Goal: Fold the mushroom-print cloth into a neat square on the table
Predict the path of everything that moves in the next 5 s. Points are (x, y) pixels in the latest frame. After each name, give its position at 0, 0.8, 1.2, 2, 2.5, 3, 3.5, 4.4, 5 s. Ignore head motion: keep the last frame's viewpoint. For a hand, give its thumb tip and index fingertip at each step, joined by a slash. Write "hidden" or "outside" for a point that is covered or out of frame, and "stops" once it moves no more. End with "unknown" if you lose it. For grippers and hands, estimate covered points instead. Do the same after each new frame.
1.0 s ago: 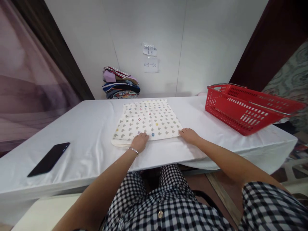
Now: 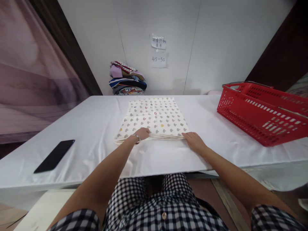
cream mushroom-print cloth: (152, 116) (152, 119) (152, 119) (153, 119) (153, 119) (152, 117) (150, 118) (153, 121) (152, 124)
right hand: (188, 139)/(181, 134) (188, 138)/(182, 135) (184, 140)/(179, 139) (181, 141)/(177, 139) (181, 140)/(178, 141) (181, 139)/(179, 139) (180, 139)/(178, 139) (183, 144)/(178, 142) (174, 146)/(168, 144)

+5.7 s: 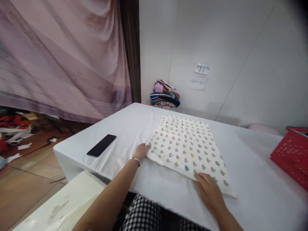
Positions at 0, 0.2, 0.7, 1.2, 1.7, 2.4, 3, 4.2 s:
cream mushroom-print cloth: (187, 142) (186, 143) (184, 141) (183, 142) (184, 142) (183, 143) (183, 141) (179, 141)
left hand: (151, 147)/(151, 147) (151, 146)/(149, 148) (157, 128)/(160, 132) (158, 128)/(157, 129) (162, 120)/(160, 120) (161, 122)/(157, 121) (152, 142)/(150, 136) (152, 141)/(152, 137)
right hand: (200, 182)/(193, 177) (198, 183)/(192, 179) (167, 146)/(165, 142) (163, 147)/(163, 141) (163, 147)/(163, 140) (163, 146)/(163, 141) (164, 146)/(163, 142) (147, 157)/(148, 143)

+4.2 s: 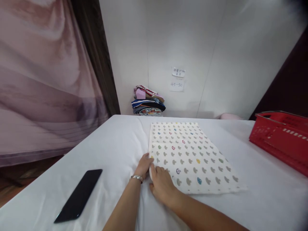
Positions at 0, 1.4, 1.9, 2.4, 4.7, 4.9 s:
cream mushroom-print cloth: (184, 150) (203, 169) (214, 140) (203, 104) (185, 151) (187, 146)
left hand: (153, 159)/(151, 153) (141, 152)/(132, 140) (157, 97)/(148, 89) (164, 92)/(154, 86) (155, 136)/(151, 135) (158, 150)/(151, 148)
right hand: (154, 183)/(151, 165) (295, 209)/(264, 186) (243, 112)/(240, 113) (256, 103)/(249, 101) unknown

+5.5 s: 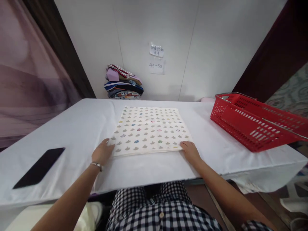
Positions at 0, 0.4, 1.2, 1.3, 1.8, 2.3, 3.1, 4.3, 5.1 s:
left hand: (114, 143)/(109, 140) (143, 154)/(144, 150) (150, 151)/(151, 151) (150, 150)/(151, 151) (151, 153)/(152, 151) (150, 152)/(151, 151) (149, 154)/(150, 151) (139, 155)/(141, 153) (106, 157)/(108, 156)
right hand: (185, 149)/(179, 146) (172, 152)/(169, 149) (168, 148)/(166, 149) (168, 148)/(166, 149) (166, 151)/(165, 151) (168, 149)/(165, 150) (166, 153)/(164, 151) stops

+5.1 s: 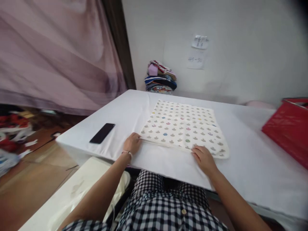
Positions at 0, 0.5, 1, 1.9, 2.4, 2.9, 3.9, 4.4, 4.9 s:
cream mushroom-print cloth: (184, 124) (176, 123) (176, 123) (174, 122) (175, 122) (176, 121) (178, 122) stops
left hand: (138, 139)/(140, 138) (139, 136)/(137, 138) (141, 136)/(140, 135) (210, 143)/(209, 143) (212, 141)/(209, 144) unknown
right hand: (192, 152)/(190, 150) (202, 152)/(198, 149) (225, 148)/(225, 153) (219, 143)/(217, 146) (216, 141)/(214, 144) (216, 144)/(216, 146) (217, 144)/(217, 145) (221, 147)/(220, 148) (220, 144)/(221, 148)

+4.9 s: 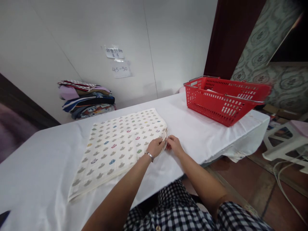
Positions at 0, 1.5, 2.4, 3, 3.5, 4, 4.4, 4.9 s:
cream mushroom-print cloth: (122, 141) (123, 140) (129, 141) stops
left hand: (165, 142)/(164, 147) (159, 153)/(164, 147) (123, 166)/(123, 158) (101, 171)/(98, 164) (101, 150)/(96, 146) (106, 138)/(100, 136) (107, 132)/(101, 130) (108, 128)/(103, 126)
right hand: (166, 139)/(168, 142) (171, 140)/(171, 134) (165, 150)/(164, 144) (163, 155)/(161, 147) (147, 134)/(148, 128) (142, 126)/(144, 121) (142, 119)/(145, 115) (138, 117)/(141, 114)

